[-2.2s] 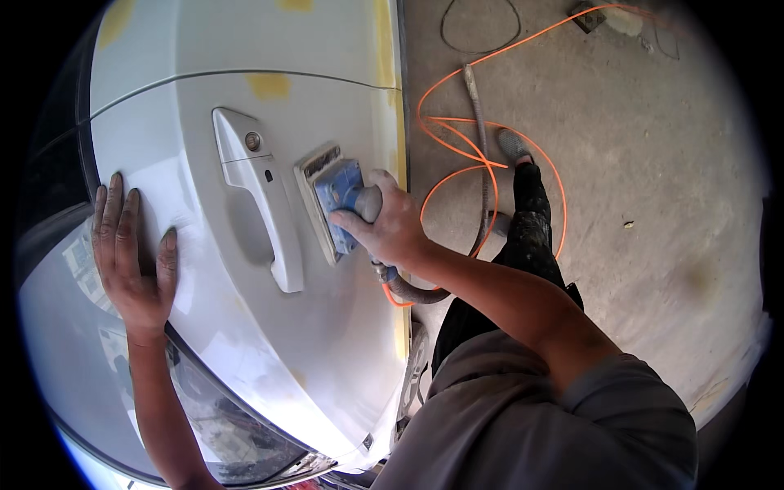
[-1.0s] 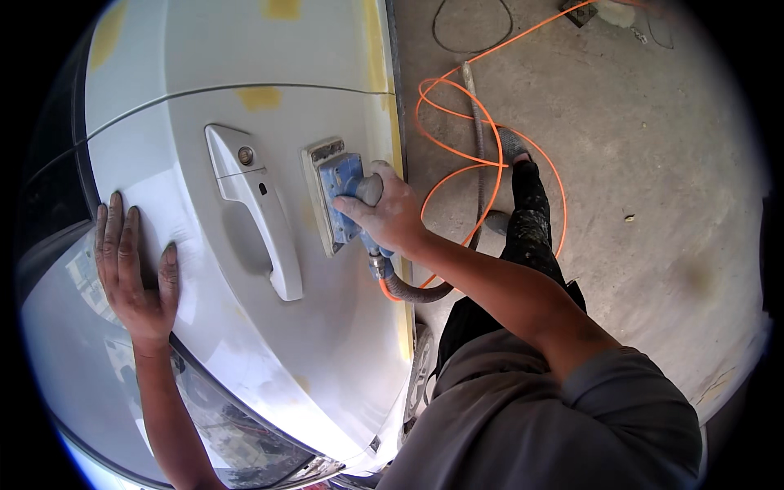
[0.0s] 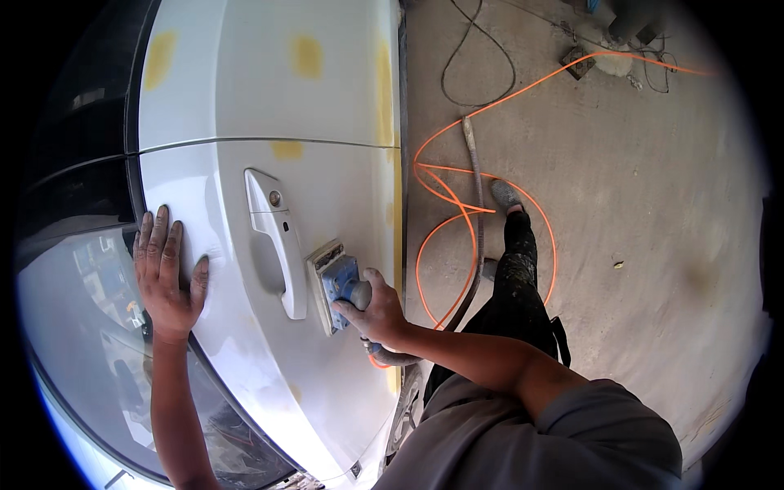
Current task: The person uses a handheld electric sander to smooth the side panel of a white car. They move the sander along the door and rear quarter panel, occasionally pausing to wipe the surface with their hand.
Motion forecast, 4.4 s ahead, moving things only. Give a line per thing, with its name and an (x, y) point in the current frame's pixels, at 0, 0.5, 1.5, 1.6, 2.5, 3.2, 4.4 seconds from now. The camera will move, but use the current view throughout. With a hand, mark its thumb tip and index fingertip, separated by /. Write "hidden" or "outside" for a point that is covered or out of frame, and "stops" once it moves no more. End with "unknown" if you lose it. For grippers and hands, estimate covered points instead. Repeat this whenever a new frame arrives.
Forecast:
blue handheld sander with hose: (339, 288) (440, 203) (532, 209) (530, 220) (484, 114) (454, 151) (456, 125)
white front car door: (239, 321) (239, 321) (239, 321) (239, 321) (239, 321) (262, 334) (245, 345)
left hand: (196, 255)/(178, 222) (209, 248)/(187, 221) (602, 247)/(574, 252) (605, 245)/(574, 253) (541, 77)/(517, 128) (463, 113)/(482, 158) (461, 100)/(483, 126)
right hand: (337, 304)/(362, 271) (432, 230)/(459, 192) (555, 249)/(541, 181) (556, 257)/(534, 191) (528, 126)/(469, 95) (314, 209)/(284, 236) (149, 115)/(158, 135)

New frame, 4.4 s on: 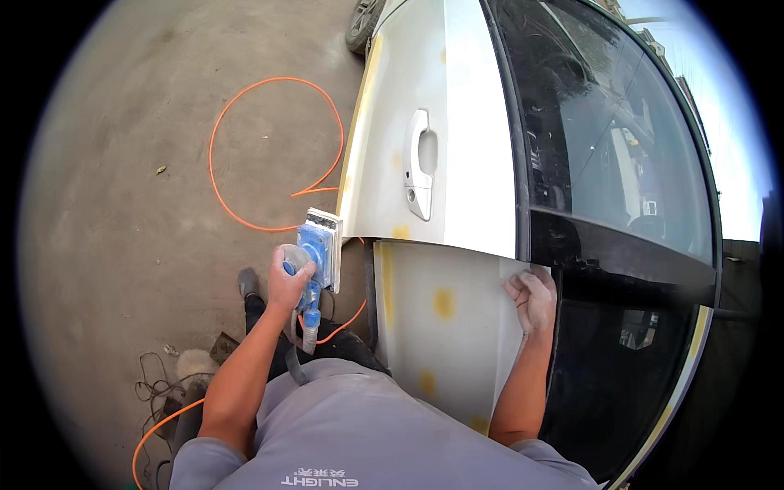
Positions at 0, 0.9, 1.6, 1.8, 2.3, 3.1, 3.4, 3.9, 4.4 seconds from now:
blue handheld sander with hose: (315, 252) (383, 267) (390, 266) (382, 264) (393, 265) (395, 268) (396, 268) (406, 266) (404, 265)
left hand: (313, 269)/(297, 254) (375, 263)/(363, 253) (383, 259)/(365, 250) (379, 257)/(361, 250) (386, 259)/(365, 250) (386, 263)/(360, 253) (390, 264)/(365, 253) stops
right hand: (523, 276)/(520, 261) (534, 235)/(537, 224) (540, 231)/(537, 223) (539, 233)/(536, 222) (542, 232)/(535, 225) stops

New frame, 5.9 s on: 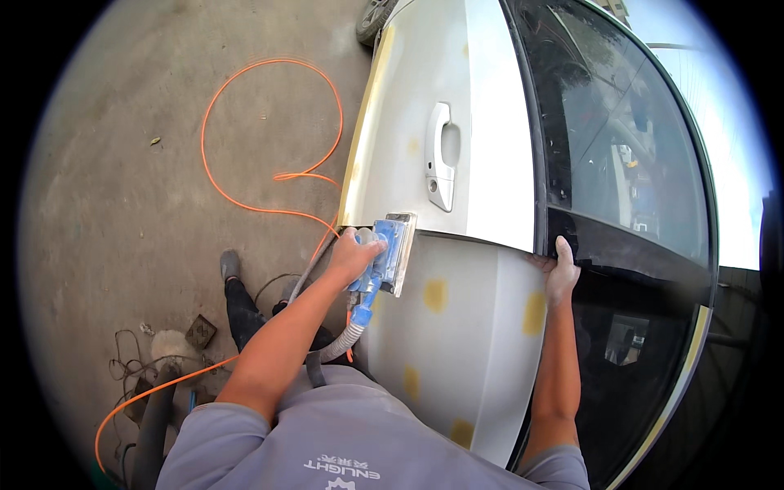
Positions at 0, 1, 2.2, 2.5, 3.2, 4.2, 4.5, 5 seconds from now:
blue handheld sander with hose: (387, 252) (400, 254) (405, 246) (394, 250) (316, 228) (364, 244) (336, 279) (282, 255)
white front car door: (500, 86) (499, 86) (500, 86) (498, 89) (487, 95) (487, 95) (487, 95) (474, 81)
left hand: (383, 244)/(361, 234) (392, 247)/(364, 232) (399, 245)/(373, 232) (389, 246)/(367, 235) (317, 256)/(292, 230) (335, 274)/(349, 233) (305, 258)/(331, 248) (421, 182)/(428, 158)
right hand: (558, 236)/(546, 233) (561, 237)/(548, 233) (561, 239)/(544, 237) (560, 235)/(543, 234) (293, 295)/(319, 270) (328, 225)/(355, 274) (317, 274)/(330, 317) (273, 262)/(288, 295)

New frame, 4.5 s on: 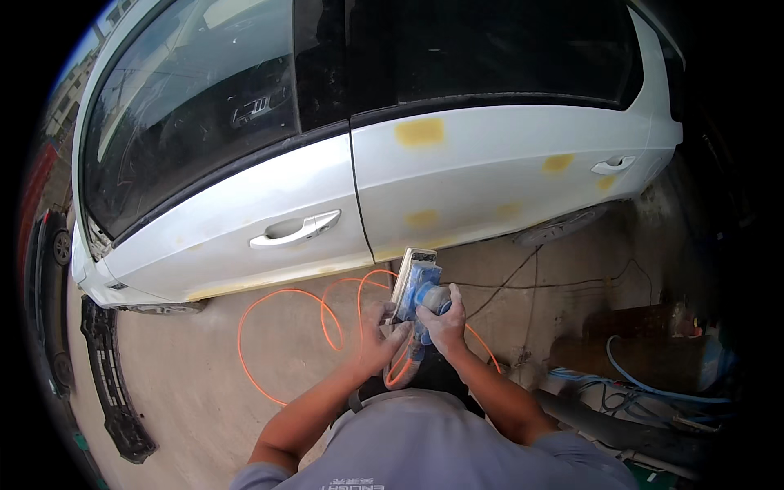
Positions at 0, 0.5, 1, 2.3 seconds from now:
blue handheld sander with hose: (418, 289) (410, 333) (378, 305) (439, 336)
white front car door: (220, 211) (211, 226) (212, 235) (211, 213)
left hand: (405, 327)/(393, 306) (316, 237)/(293, 235) (316, 283)/(291, 281) (315, 229)/(293, 227)
right hand: (417, 308)/(451, 285) (416, 341)/(441, 318) (387, 295)/(394, 298) (431, 341)/(460, 338)

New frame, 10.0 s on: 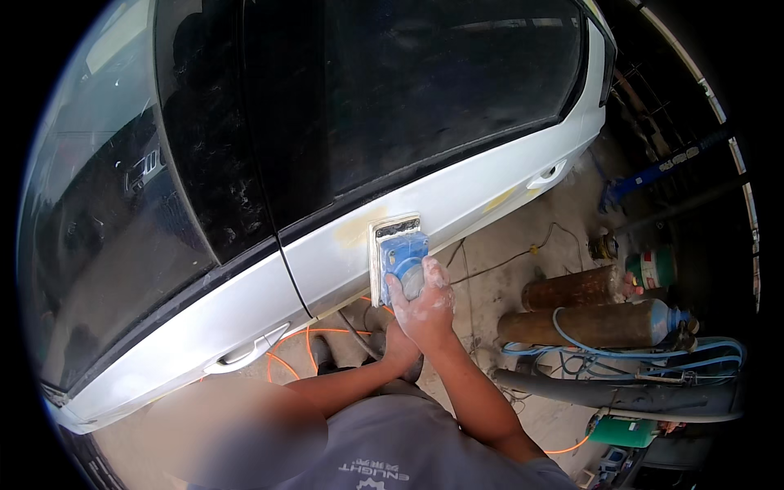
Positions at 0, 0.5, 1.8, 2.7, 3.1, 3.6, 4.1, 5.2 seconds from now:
blue handheld sander with hose: (401, 258) (384, 264) (389, 243) (391, 260) (373, 251) (361, 254) (364, 253) (369, 253)
left hand: (426, 320)/(422, 307) (423, 322)/(421, 316) (430, 309)/(420, 288) (384, 332)/(378, 333) (338, 324)/(334, 319) (321, 328)/(318, 325) (325, 327)/(320, 327) (330, 325)/(327, 320)
right hand: (389, 281)/(424, 260) (377, 288)/(409, 265) (379, 272)/(411, 246) (395, 272)/(418, 251) (396, 249)/(403, 251) (385, 253)/(391, 261) (385, 252)/(396, 268) (395, 244)/(403, 269)

